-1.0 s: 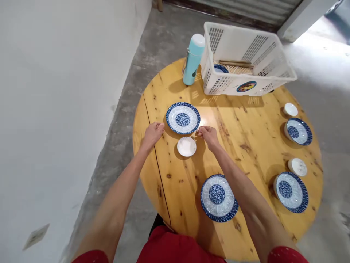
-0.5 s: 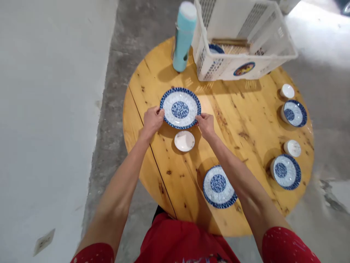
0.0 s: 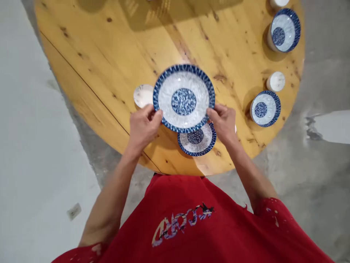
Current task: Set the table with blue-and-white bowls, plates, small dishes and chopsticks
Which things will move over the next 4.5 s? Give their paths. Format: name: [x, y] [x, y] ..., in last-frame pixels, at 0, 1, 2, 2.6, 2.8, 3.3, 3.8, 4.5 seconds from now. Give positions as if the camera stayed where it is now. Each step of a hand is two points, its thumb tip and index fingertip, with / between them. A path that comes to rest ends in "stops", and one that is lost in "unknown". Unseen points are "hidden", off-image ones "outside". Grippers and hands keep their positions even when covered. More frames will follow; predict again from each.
blue-and-white plate: [184, 99] [196, 137] [199, 163] [224, 172] [225, 173] [250, 172] [294, 171] [289, 119]
left hand: [160, 113]/[156, 123] [179, 139]/[174, 146] [187, 164]/[181, 169] [212, 170]/[205, 172] [211, 170]/[204, 172] [240, 168]/[231, 171] [285, 171]/[275, 174] [276, 125]/[272, 132]
right hand: [209, 110]/[210, 118] [211, 143]/[213, 148] [211, 167]/[212, 170] [237, 178]/[237, 181] [236, 183]/[234, 185] [259, 181]/[254, 183] [303, 177]/[296, 177] unknown

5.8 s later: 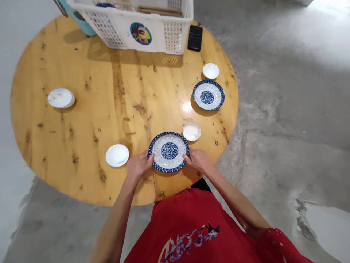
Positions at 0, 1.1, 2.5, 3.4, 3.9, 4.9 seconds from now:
blue-and-white plate: [170, 151] [191, 163] [234, 99] [209, 93] [209, 93] [213, 96]
left hand: [152, 154]/[149, 158] [179, 161]/[177, 163] [222, 105]/[221, 112] [200, 99]/[196, 105] [200, 98]/[196, 104] [205, 98]/[203, 103]
right hand: [184, 155]/[190, 154] [208, 166]/[206, 168] [247, 96]/[248, 100] [220, 86]/[218, 85] [219, 87]/[213, 80] [222, 89]/[218, 92]

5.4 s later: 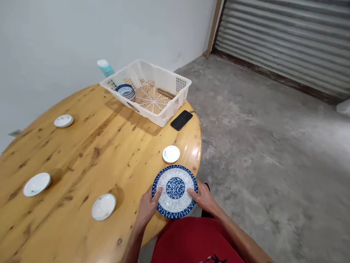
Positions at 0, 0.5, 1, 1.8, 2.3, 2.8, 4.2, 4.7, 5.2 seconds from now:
blue-and-white plate: [175, 190] [238, 175] [220, 140] [163, 70] [154, 89] [156, 103] [157, 103] [159, 105] [159, 105]
left hand: [161, 187]/[162, 186] [223, 172]/[219, 173] [206, 141]/[201, 144] [147, 78]/[152, 88] [148, 96]/[150, 99] [152, 108]/[150, 112] [143, 97]/[131, 98] [173, 146]/[172, 152] [218, 208]/[214, 203]
right hand: [188, 189]/[188, 188] [250, 173]/[245, 174] [230, 138]/[226, 140] [174, 74]/[175, 76] [163, 88]/[162, 88] [164, 100]/[163, 98] [166, 99]/[167, 99] [172, 74]/[167, 74] [218, 159]/[214, 160]

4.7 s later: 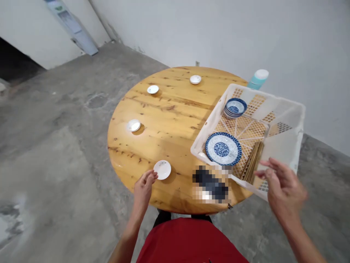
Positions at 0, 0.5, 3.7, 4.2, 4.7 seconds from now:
left hand: [153, 173]/[154, 172] [97, 222]/[108, 218] [103, 73]/[106, 76] [126, 70]/[130, 73] [145, 62]/[148, 67]
right hand: [267, 170]/[269, 159] [131, 239]/[140, 231] unknown

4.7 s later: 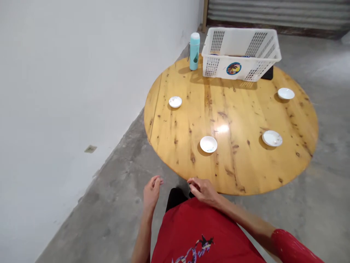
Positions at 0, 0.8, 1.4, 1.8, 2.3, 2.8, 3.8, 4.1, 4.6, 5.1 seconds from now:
small white dish: [175, 102] [175, 100] [183, 108] [205, 136] [208, 141] [209, 142] [218, 168] [221, 181] [262, 189] [315, 195]
left hand: [159, 178]/[160, 177] [170, 99]/[169, 102] [178, 107]/[177, 111] [200, 132]/[198, 136] [203, 137]/[199, 140] [203, 137]/[200, 138] [212, 164]/[208, 168] [216, 175]/[210, 179] [254, 182]/[249, 185] [309, 193]/[303, 197]
right hand: [191, 187]/[187, 185] [184, 162]/[183, 160] [194, 158]/[194, 157] [213, 145]/[211, 147] [213, 149]/[212, 151] [215, 149]/[215, 150] [221, 177]/[218, 177] [223, 190]/[220, 190] [266, 197]/[263, 199] [321, 201]/[315, 202]

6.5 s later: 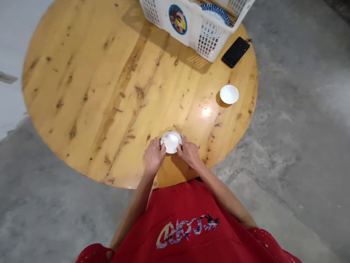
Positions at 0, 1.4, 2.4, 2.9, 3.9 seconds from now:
small white dish: [171, 142] [187, 133] [220, 117] [233, 93] [227, 93]
left hand: [162, 144]/[161, 140] [180, 131]/[179, 130] [215, 117]/[212, 119] [227, 94]/[222, 95] [222, 92]/[214, 93]
right hand: [179, 145]/[182, 135] [193, 133]/[193, 133] [228, 117]/[224, 117] [242, 94]/[238, 95] [235, 90]/[232, 88]

